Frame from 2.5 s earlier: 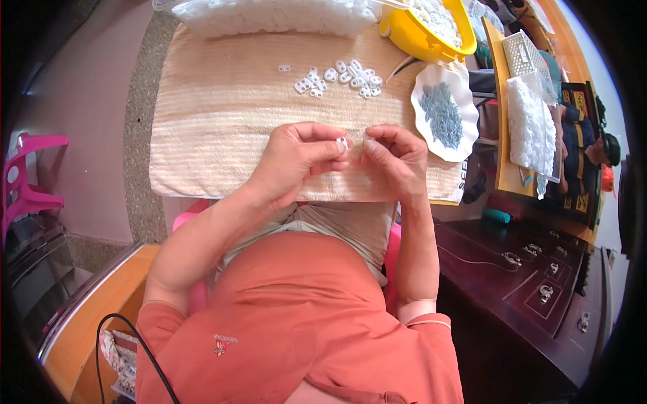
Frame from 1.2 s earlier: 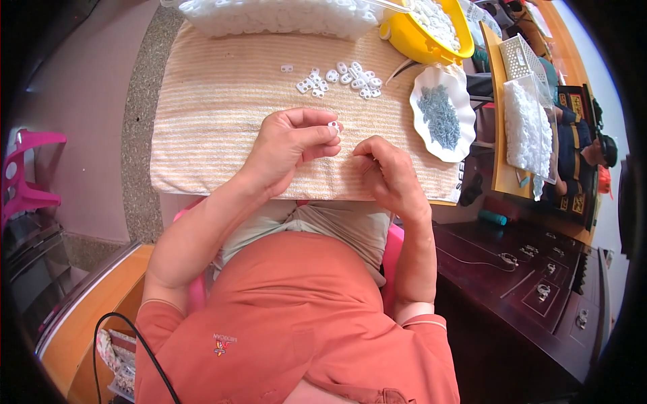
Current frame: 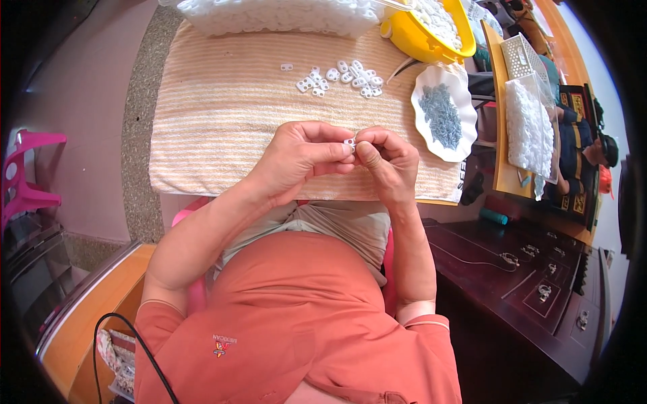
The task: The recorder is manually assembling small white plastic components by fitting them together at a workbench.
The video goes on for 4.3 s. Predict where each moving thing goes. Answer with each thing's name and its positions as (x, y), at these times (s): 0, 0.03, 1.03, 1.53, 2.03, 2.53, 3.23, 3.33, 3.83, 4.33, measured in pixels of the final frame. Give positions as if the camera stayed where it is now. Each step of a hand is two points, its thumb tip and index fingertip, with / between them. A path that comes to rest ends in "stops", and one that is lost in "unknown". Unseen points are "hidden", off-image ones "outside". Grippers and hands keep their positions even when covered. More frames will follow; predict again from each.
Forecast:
right hand: (361, 144)/(358, 141) (362, 145)/(358, 142) (364, 146)/(358, 144) (360, 147)/(356, 149) (361, 142)/(354, 146) (362, 141)/(354, 138) (376, 139)/(369, 136) (383, 136)/(378, 133) (378, 147)/(379, 129) (361, 152)/(361, 144)

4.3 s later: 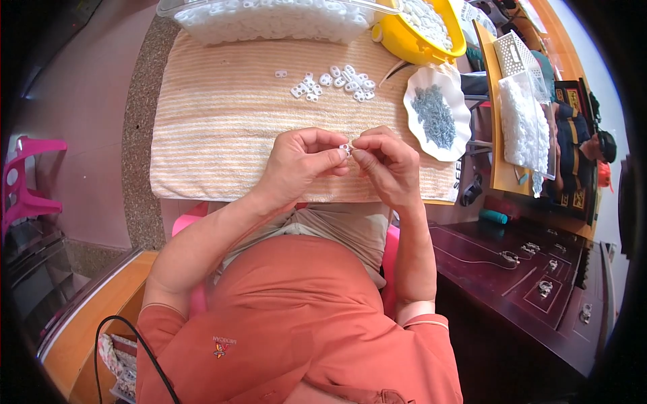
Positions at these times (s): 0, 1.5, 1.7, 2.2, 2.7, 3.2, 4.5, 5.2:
white oval plastic shell: (369, 146) (369, 146) (369, 146) (357, 147) (365, 144) (361, 144) (354, 146) (352, 150)
right hand: (356, 155)/(355, 146) (370, 149)/(370, 140) (364, 151)/(362, 141) (365, 153)/(361, 139) (363, 153)/(363, 135) (360, 155)/(358, 134) (358, 158)/(355, 136) (354, 161)/(350, 142)

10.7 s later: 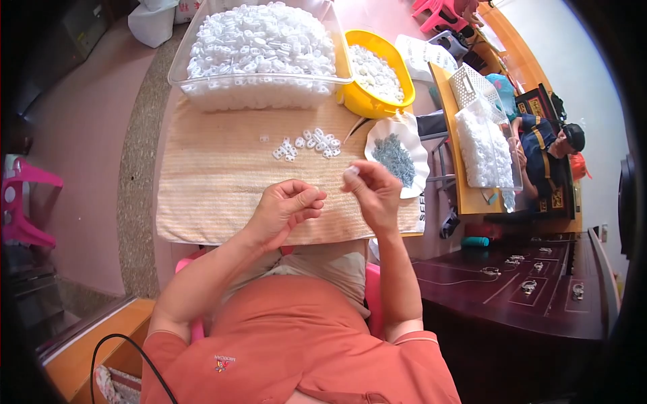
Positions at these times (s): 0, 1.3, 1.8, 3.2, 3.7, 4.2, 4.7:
small white plastic insert: hidden (335, 153) (316, 181) (316, 192) (318, 193) (318, 195) (321, 198)
right hand: (347, 176)/(348, 166) (338, 156)/(341, 152) (323, 177)/(323, 181) (383, 191)/(390, 187) (384, 190)/(387, 187) (388, 190)/(391, 187) (394, 187)/(395, 184)

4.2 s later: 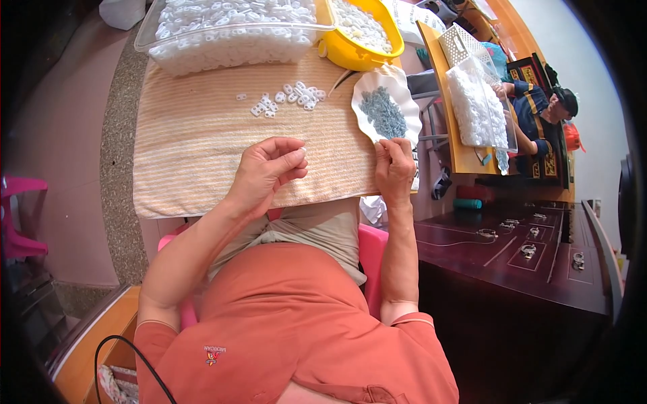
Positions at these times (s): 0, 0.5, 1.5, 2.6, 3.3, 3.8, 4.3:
small white plastic insert: (304, 150) (307, 154) (318, 161) (318, 166) stops
left hand: (299, 152)/(301, 146) (301, 155)/(303, 149) (315, 164)/(319, 168) (315, 166)/(317, 171) (314, 164)/(316, 172) (316, 167)/(318, 176) (312, 167)/(319, 163)
right hand: (380, 145)/(383, 143) (387, 143)/(387, 139) (326, 164)/(324, 160) (323, 168)/(324, 165) (384, 136)/(387, 131) (325, 172)/(322, 164) (330, 163)/(328, 161)

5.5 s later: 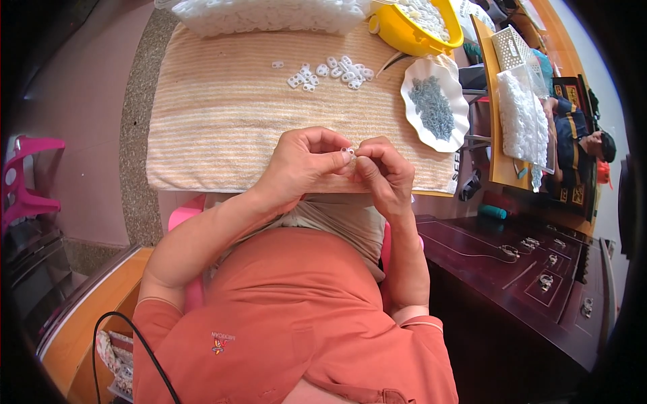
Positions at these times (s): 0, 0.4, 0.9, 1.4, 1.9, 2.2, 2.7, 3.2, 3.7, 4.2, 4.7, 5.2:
small white plastic insert: (349, 153) (352, 153) (355, 154) (355, 156) (356, 159) (356, 158) (355, 160) (356, 159) (356, 159) (355, 158) (349, 145) (343, 133)
left hand: (348, 156)/(350, 148) (346, 151)/(354, 143) (347, 155)/(354, 148) (348, 155)/(355, 148) (350, 159)/(358, 152) (350, 158)/(358, 151) (349, 161)/(355, 154) (350, 160)/(355, 154) (351, 159)/(355, 153) (350, 158)/(355, 152) (346, 146)/(349, 140) (338, 133)/(341, 128)
right hand: (358, 160)/(358, 156) (361, 157)/(360, 153) (363, 156)/(360, 153) (365, 156)/(360, 154) (367, 155)/(360, 154) (367, 156)/(361, 154) (362, 159)/(358, 158) (365, 159)/(361, 156) (366, 158)/(362, 155) (365, 159)/(361, 156) (375, 117)/(374, 112) (353, 84)/(356, 74)

